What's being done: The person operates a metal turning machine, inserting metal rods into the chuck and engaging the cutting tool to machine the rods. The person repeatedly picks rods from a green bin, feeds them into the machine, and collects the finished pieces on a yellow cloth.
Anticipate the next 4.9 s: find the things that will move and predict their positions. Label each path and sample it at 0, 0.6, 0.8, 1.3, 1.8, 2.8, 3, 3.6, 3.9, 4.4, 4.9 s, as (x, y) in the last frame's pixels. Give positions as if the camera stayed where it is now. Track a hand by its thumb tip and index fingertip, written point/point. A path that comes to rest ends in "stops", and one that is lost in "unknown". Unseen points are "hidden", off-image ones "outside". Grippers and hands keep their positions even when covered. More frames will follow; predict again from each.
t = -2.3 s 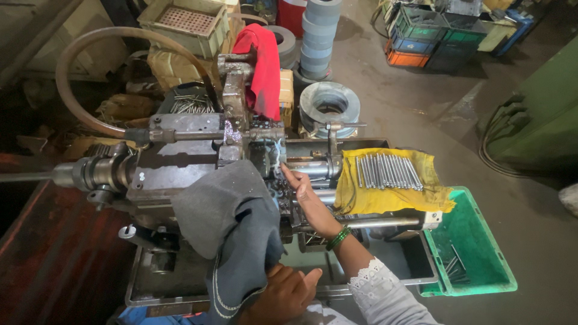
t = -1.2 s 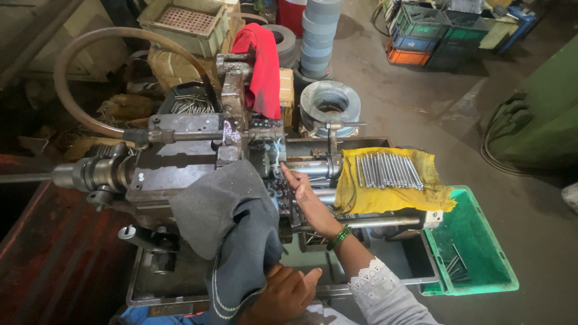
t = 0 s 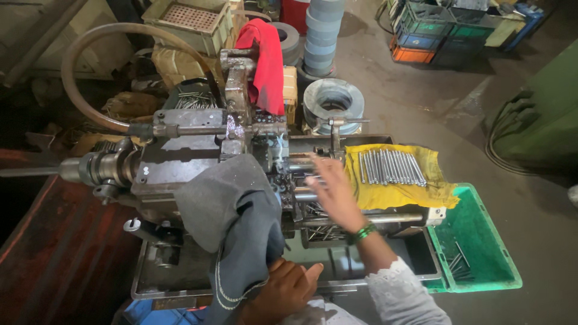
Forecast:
slim steel rod: hidden hidden hidden (344, 154) (342, 155) (346, 149) (351, 149) (321, 152) (295, 159) (301, 157) (304, 161)
left hand: (316, 275)/(308, 274) (313, 276)/(317, 263) (313, 275)/(317, 261) (311, 275)/(315, 265) (312, 276)/(314, 266) (310, 278)/(317, 265) (310, 279)/(317, 265) (310, 276)/(317, 262) (311, 278)/(317, 263) (310, 280)/(316, 267) (309, 286)/(315, 272)
right hand: (312, 180)/(312, 156) (377, 157)/(382, 153) (377, 157)/(382, 151) (341, 150)/(340, 144) (332, 159)/(335, 152) (343, 152)/(339, 143) (344, 152)/(345, 144) (323, 156)/(320, 154) (292, 165)/(295, 165) (300, 162)/(300, 169) (294, 166)/(294, 164)

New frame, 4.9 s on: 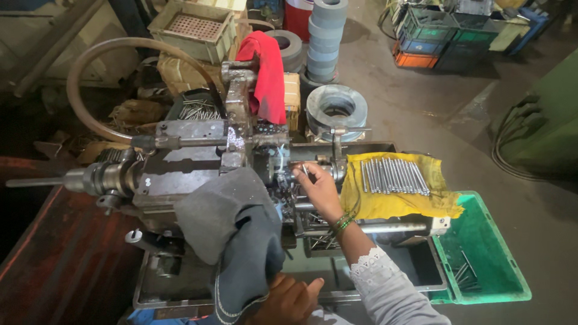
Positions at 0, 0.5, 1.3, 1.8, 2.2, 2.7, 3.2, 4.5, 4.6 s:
slim steel rod: (304, 169) (306, 169) (297, 168) (283, 164) (284, 163) (320, 162) (292, 166) (283, 170) (283, 170)
left hand: (311, 295)/(317, 281) (311, 299)/(317, 283) (313, 295)/(319, 280) (310, 293)/(318, 280) (310, 295)/(317, 280) (318, 286)/(307, 292) (313, 298)/(319, 280) stops
right hand: (295, 174)/(294, 172) (296, 175)/(294, 173) (293, 173)/(296, 175) (281, 169)/(285, 171) (282, 166)/(286, 174) (326, 161)/(322, 166) (305, 165)/(300, 163) (305, 190)/(288, 173) (304, 191)/(287, 172)

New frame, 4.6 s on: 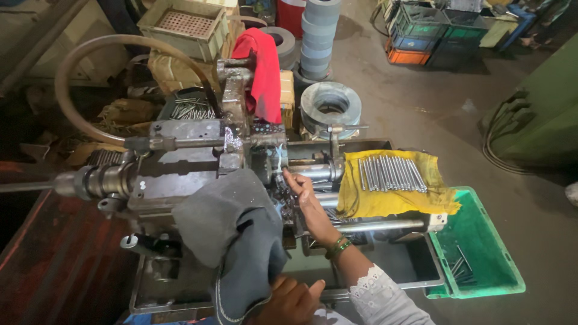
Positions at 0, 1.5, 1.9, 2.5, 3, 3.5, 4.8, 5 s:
left hand: (314, 300)/(320, 283) (316, 292)/(319, 280) (316, 294)/(321, 278) (315, 292)/(321, 276) (316, 291)/(321, 275) (318, 291)/(320, 275) (319, 291)/(321, 270) (315, 285)/(321, 270)
right hand: (303, 192)/(285, 173) (302, 190)/(284, 170) (302, 191)/(284, 170) (302, 191)/(283, 170) (303, 190)/(284, 169) (304, 191)/(285, 170) (358, 162)/(366, 156) (358, 164)/(366, 156)

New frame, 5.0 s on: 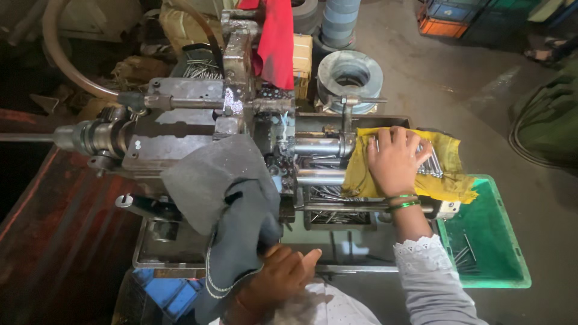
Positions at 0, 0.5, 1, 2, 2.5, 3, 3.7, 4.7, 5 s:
left hand: (311, 263)/(318, 249) (311, 261)/(318, 248) (313, 260)/(319, 248) (313, 264)/(314, 252) (313, 264)/(318, 250) (311, 267)/(313, 253) (315, 267)/(301, 267) (316, 267)/(320, 251) (316, 265)/(320, 251)
right hand: (372, 142)/(381, 134) (380, 143)/(386, 133) (379, 142)/(387, 132) (350, 149)/(357, 140) (347, 152)/(360, 157) (348, 151)/(359, 155) stops

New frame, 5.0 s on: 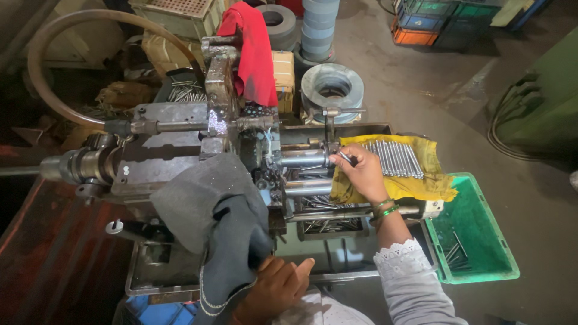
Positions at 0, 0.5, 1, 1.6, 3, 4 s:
slim steel rod: (346, 158) (345, 158) (346, 158) (347, 157) (275, 149) (290, 149)
left hand: (306, 273)/(309, 259) (307, 276)/(300, 270) (307, 278)/(301, 272) (307, 278)/(297, 281) (305, 292)/(305, 270) (304, 280)/(303, 272)
right hand: (332, 159)/(340, 159) (331, 159)/(339, 159) (332, 159)/(339, 159) (333, 159)/(340, 159) (272, 154)/(278, 161) (293, 151)/(296, 160)

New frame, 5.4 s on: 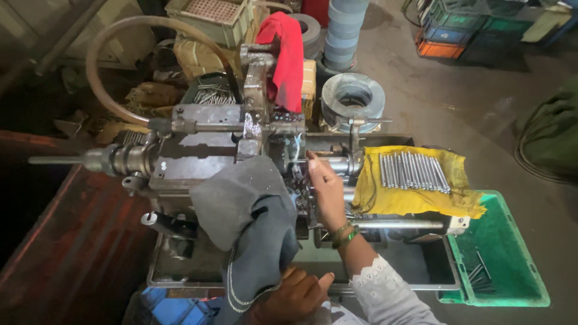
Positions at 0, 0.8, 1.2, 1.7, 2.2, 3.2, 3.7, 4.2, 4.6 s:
right hand: (313, 166)/(307, 158) (318, 185)/(302, 164) stops

